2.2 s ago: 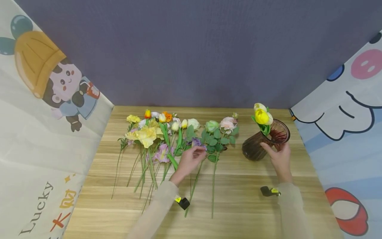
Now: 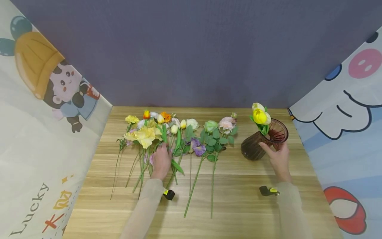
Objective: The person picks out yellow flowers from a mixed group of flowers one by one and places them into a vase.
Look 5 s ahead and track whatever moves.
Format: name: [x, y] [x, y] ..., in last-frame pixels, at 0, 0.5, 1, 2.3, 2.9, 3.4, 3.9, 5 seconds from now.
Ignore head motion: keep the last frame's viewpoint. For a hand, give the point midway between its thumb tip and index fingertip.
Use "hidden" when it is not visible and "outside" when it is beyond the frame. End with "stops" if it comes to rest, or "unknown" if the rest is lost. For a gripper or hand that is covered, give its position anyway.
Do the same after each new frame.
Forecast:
cream-yellow tulip: [161, 119] [162, 116] [170, 105] [161, 100] [199, 96] [236, 100] [253, 88] [246, 101]
left hand: [171, 148] [168, 145] [173, 141] [208, 126] [242, 121] [256, 123] [262, 119] [254, 140]

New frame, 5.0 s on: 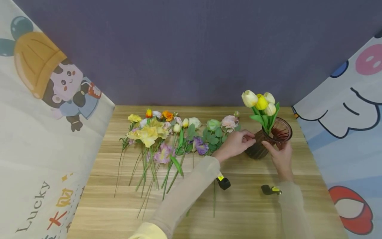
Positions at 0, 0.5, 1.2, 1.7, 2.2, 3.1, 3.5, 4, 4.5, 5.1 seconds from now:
pale cream tulip: [177, 128] [177, 128] [177, 128] [177, 128] [177, 128] [177, 128] [177, 128] [179, 129] [181, 126] [185, 118]
left hand: [258, 139] [244, 150] [221, 152] [205, 150] [191, 145] [179, 140] [178, 141] [177, 141] [179, 139] [183, 132]

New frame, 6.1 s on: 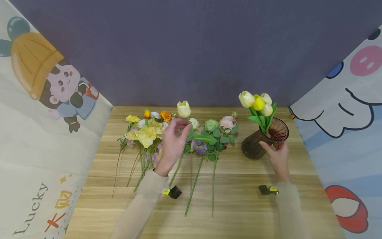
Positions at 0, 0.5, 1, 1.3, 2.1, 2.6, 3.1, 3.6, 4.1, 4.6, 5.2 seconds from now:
pale cream tulip: [184, 110] [184, 114] [196, 118] [201, 115] [235, 118] [255, 126] stops
left hand: [191, 124] [202, 121] [221, 118] [226, 116] [254, 122] [246, 136] [230, 146] [219, 150] [207, 150] [198, 150] [181, 146]

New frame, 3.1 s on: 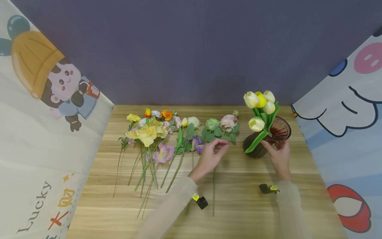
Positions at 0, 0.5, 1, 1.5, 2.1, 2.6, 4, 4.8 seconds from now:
cream-yellow tulip: [184, 122] [184, 122] [184, 122] [184, 122] [184, 122] [184, 123] [184, 114] [169, 97]
left hand: [231, 145] [220, 149] [208, 149] [198, 149] [182, 145] [180, 145] [181, 137] [190, 125]

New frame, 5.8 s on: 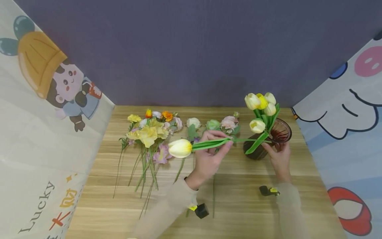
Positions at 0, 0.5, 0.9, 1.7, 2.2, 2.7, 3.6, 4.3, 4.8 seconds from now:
cream-yellow tulip: [181, 149] [210, 147] [229, 130] [258, 118] [264, 117] stops
left hand: [229, 145] [246, 137] [256, 126] [271, 132] [246, 143] [227, 155] [203, 155] [193, 154] [189, 151]

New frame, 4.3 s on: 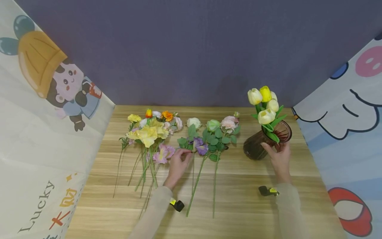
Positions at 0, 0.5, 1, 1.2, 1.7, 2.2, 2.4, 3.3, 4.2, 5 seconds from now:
cream rose with pink center: [193, 123] [193, 123] [192, 123] [191, 122] [193, 113] [200, 97] [206, 96] [204, 92] [240, 103] [310, 99]
left hand: [193, 154] [189, 151] [188, 151] [187, 150] [190, 143] [196, 136] [199, 135] [237, 129] [275, 117] [290, 127]

